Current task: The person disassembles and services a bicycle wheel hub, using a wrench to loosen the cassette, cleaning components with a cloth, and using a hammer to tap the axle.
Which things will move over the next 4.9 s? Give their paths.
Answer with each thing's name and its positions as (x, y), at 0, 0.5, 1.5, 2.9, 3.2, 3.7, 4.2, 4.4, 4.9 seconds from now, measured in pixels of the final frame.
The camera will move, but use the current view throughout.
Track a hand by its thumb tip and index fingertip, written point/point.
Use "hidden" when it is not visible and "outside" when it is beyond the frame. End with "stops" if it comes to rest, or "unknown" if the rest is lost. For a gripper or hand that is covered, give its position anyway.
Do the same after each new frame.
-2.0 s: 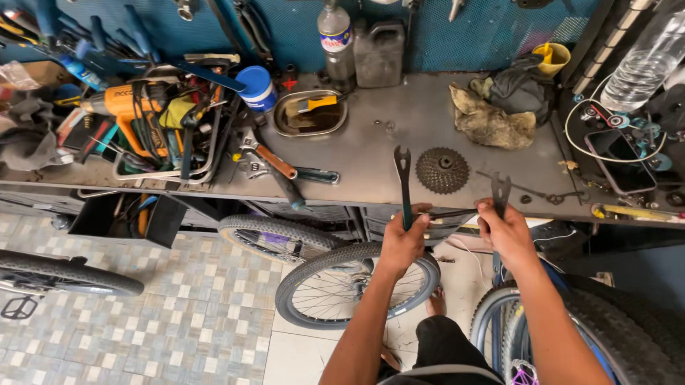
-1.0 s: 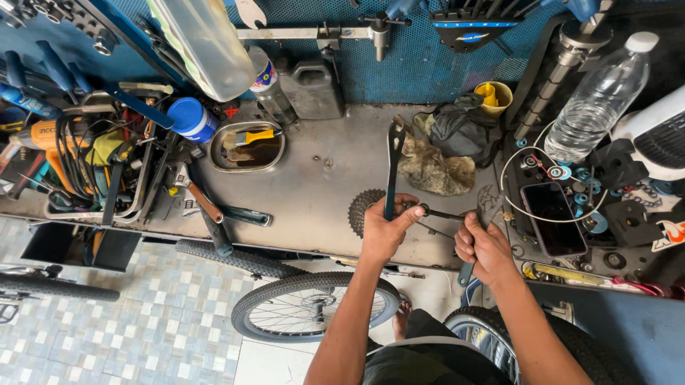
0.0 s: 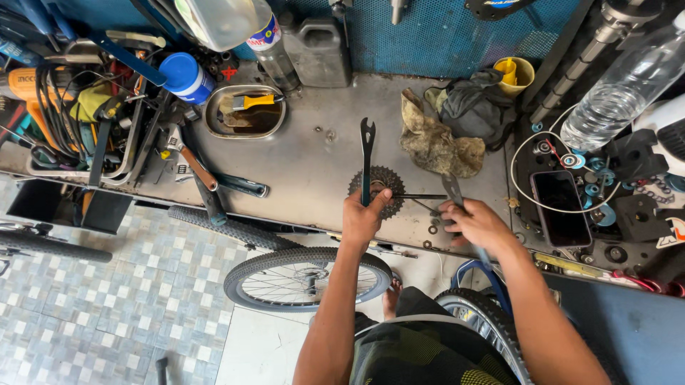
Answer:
dark cone wrench with teal handle: (366, 165) (367, 169) (385, 168) (407, 204) stops
silver cone wrench with blue handle: (467, 220) (459, 198) (462, 188) stops
black hub axle: (420, 197) (427, 194) (450, 198) (418, 232) (411, 231) stops
small dark washer ring: hidden hidden hidden hidden hidden hidden (397, 185) (404, 171) (416, 164)
dirty beige rag: (439, 144) (439, 144) (439, 144) (439, 144) (439, 144) (439, 144) (429, 134) (429, 136) (436, 137)
left hand: (389, 191)/(388, 190) (385, 192)/(391, 195) (412, 200)/(413, 195) (400, 227)/(389, 212) (402, 205)/(402, 188) (388, 207)/(385, 201) (391, 183)/(389, 182) (397, 172)/(397, 173) (409, 166)/(410, 168)
right hand: (452, 210)/(442, 211) (443, 206)/(453, 177) (426, 208)/(424, 194) (496, 185)/(485, 181) (451, 198)/(448, 195) (424, 195)/(416, 193) (455, 158)/(472, 157) (463, 153)/(471, 155) (471, 160)/(473, 159)

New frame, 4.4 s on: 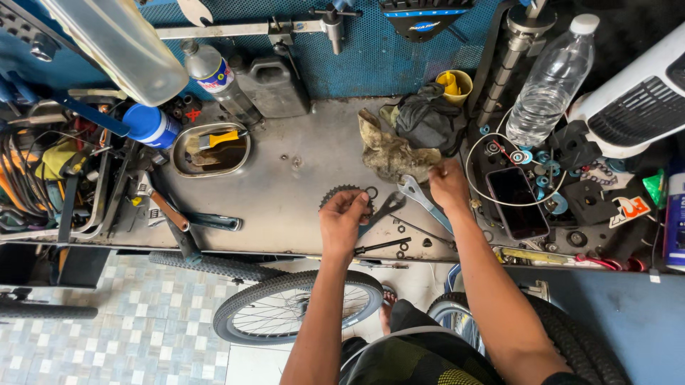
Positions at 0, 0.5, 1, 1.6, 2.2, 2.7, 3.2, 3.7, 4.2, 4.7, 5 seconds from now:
small dark washer ring: (371, 192) (382, 185) hidden hidden hidden hidden (357, 176) (298, 222) (214, 313) (163, 367) (158, 372)
dirty beige rag: (396, 154) (402, 155) (387, 160) (385, 153) (388, 157) (390, 165) (401, 184) (389, 193) stops
left hand: (364, 195)/(366, 195) (375, 187)/(377, 188) (381, 185)/(383, 183) (395, 178)/(388, 176) (370, 171)/(372, 167) (387, 174)/(386, 173) (350, 181)/(354, 182) (288, 232)/(295, 229) (198, 320)/(211, 308) (136, 384)/(156, 362) outside/(146, 368)
right hand: (430, 168)/(439, 168) (437, 173)/(440, 172) (395, 179)/(392, 168) (393, 166)/(399, 174) (394, 170)/(390, 160) (398, 166)/(390, 167) (424, 162)/(415, 157) (344, 216)/(339, 180) (223, 329)/(204, 303) (172, 382)/(176, 349) (169, 380)/(174, 353)

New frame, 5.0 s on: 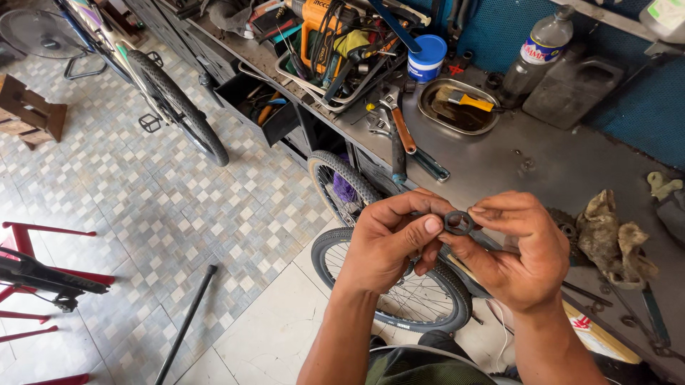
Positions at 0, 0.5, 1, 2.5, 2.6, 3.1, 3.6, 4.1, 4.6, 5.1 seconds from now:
small dark washer ring: (458, 222) (460, 220) (472, 219) hidden hidden (583, 239) (545, 231) (513, 220) (528, 229) (531, 232)
round hub bearing: hidden hidden hidden outside outside outside (620, 240) (568, 226) stops
left hand: (435, 219)/(449, 213) (433, 214)/(448, 211) (455, 207)/(468, 207) (628, 237)/(623, 239) (627, 235)/(623, 237) (625, 235)/(624, 229) (574, 228)/(576, 228) (522, 213)/(528, 212) (544, 223)/(536, 220) (548, 226)/(539, 220)
right hand: (447, 236)/(485, 218) (445, 232)/(484, 215) (465, 224)/(507, 218) outside outside outside (605, 252)/(643, 228) (555, 237)/(585, 212) (551, 237)/(587, 212) (555, 238)/(592, 215)

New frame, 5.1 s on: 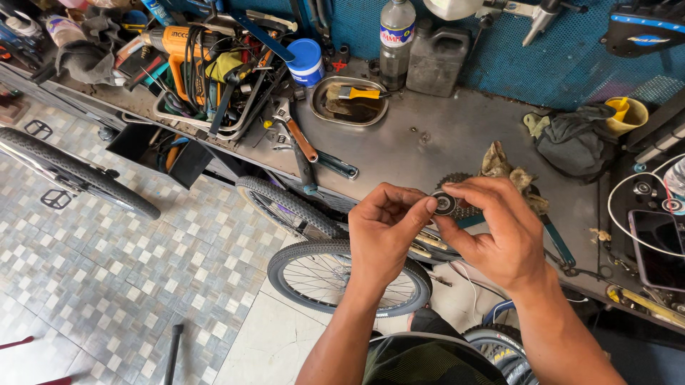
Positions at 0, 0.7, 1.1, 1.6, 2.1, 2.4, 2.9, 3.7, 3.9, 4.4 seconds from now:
small dark washer ring: (438, 203) hidden hidden (492, 238) stops
round hub bearing: (443, 203) (480, 206) (562, 199) (643, 196) hidden hidden hidden hidden hidden hidden
bicycle wheel with black tire: (349, 278) (349, 278) (349, 278) (349, 278) (346, 295) (339, 286) (355, 290) (330, 349) (339, 332) (406, 317)
left hand: (429, 204)/(422, 201) (468, 203)/(466, 192) (505, 217)/(504, 218) (466, 207)/(455, 208) (314, 258)/(312, 261) (246, 317)/(241, 324) (206, 377)/(204, 366) (291, 379)/outside (302, 356)/(305, 372) (331, 269)/(325, 250)
right hand: (437, 214)/(453, 187) (477, 227)/(483, 193) (555, 212)/(569, 192) (633, 202)/(656, 195) (390, 278)/(382, 253) (350, 268)/(345, 241) (350, 286)/(354, 256) outside/(316, 376) (352, 375)/(348, 344) (406, 331)/(405, 307)

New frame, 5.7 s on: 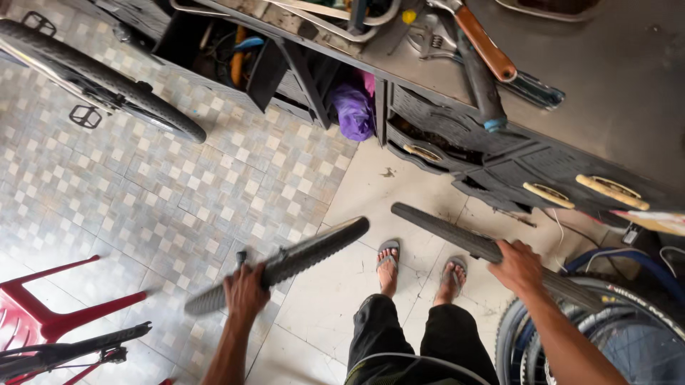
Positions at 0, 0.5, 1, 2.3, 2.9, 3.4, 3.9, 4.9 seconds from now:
bicycle wheel with black tire: (492, 255) (410, 192) (419, 185) stops
bicycle wheel with tan-wall tire: (278, 266) (271, 335) (383, 375) (540, 362) (552, 338) (548, 331) (557, 341) (553, 336)
left hand: (263, 285)/(263, 262) (258, 358)/(256, 331) outside (364, 359)/(361, 353) (388, 326)/(378, 319) (391, 341)/(361, 324) (476, 346)/(462, 316) (584, 343)/(583, 313)
right hand: (490, 266)/(501, 241) (448, 205)/(459, 181) (460, 296)/(466, 267) outside (574, 374)/(564, 376) outside (560, 361)/(585, 358) (578, 363)/(592, 357)

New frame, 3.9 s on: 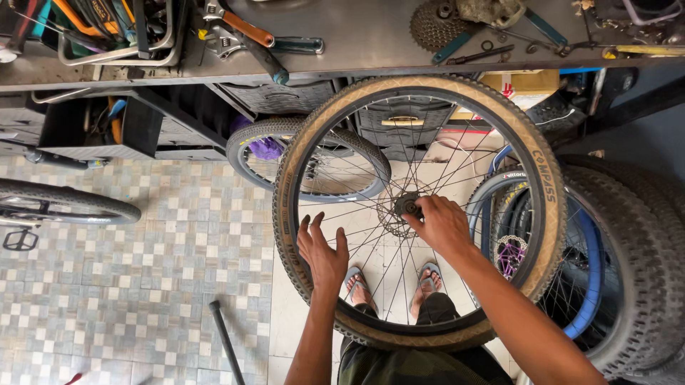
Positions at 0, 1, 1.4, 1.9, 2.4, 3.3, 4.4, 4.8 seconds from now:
dark cone wrench with teal handle: (456, 43) (456, 43) (456, 43) (427, 74) (395, 108) (387, 231) stops
silver cone wrench with blue handle: (542, 27) (542, 27) (542, 27) outside (545, 59) (432, 189) (412, 198) (411, 197)
left hand: (341, 231)/(321, 213) (392, 187)/(381, 168) (467, 53)/(459, 48) (464, 35)/(460, 21) (393, 122)/(378, 119) (385, 245)/(375, 237) (391, 244)/(383, 238) (391, 242)/(383, 237)
right hand: (406, 217)/(421, 206) (413, 211)/(421, 203) (565, 16)/outside (549, 16)/outside (545, 76)/(558, 71) (428, 205)/(429, 194) (414, 209)/(415, 196) (412, 209)/(415, 197)

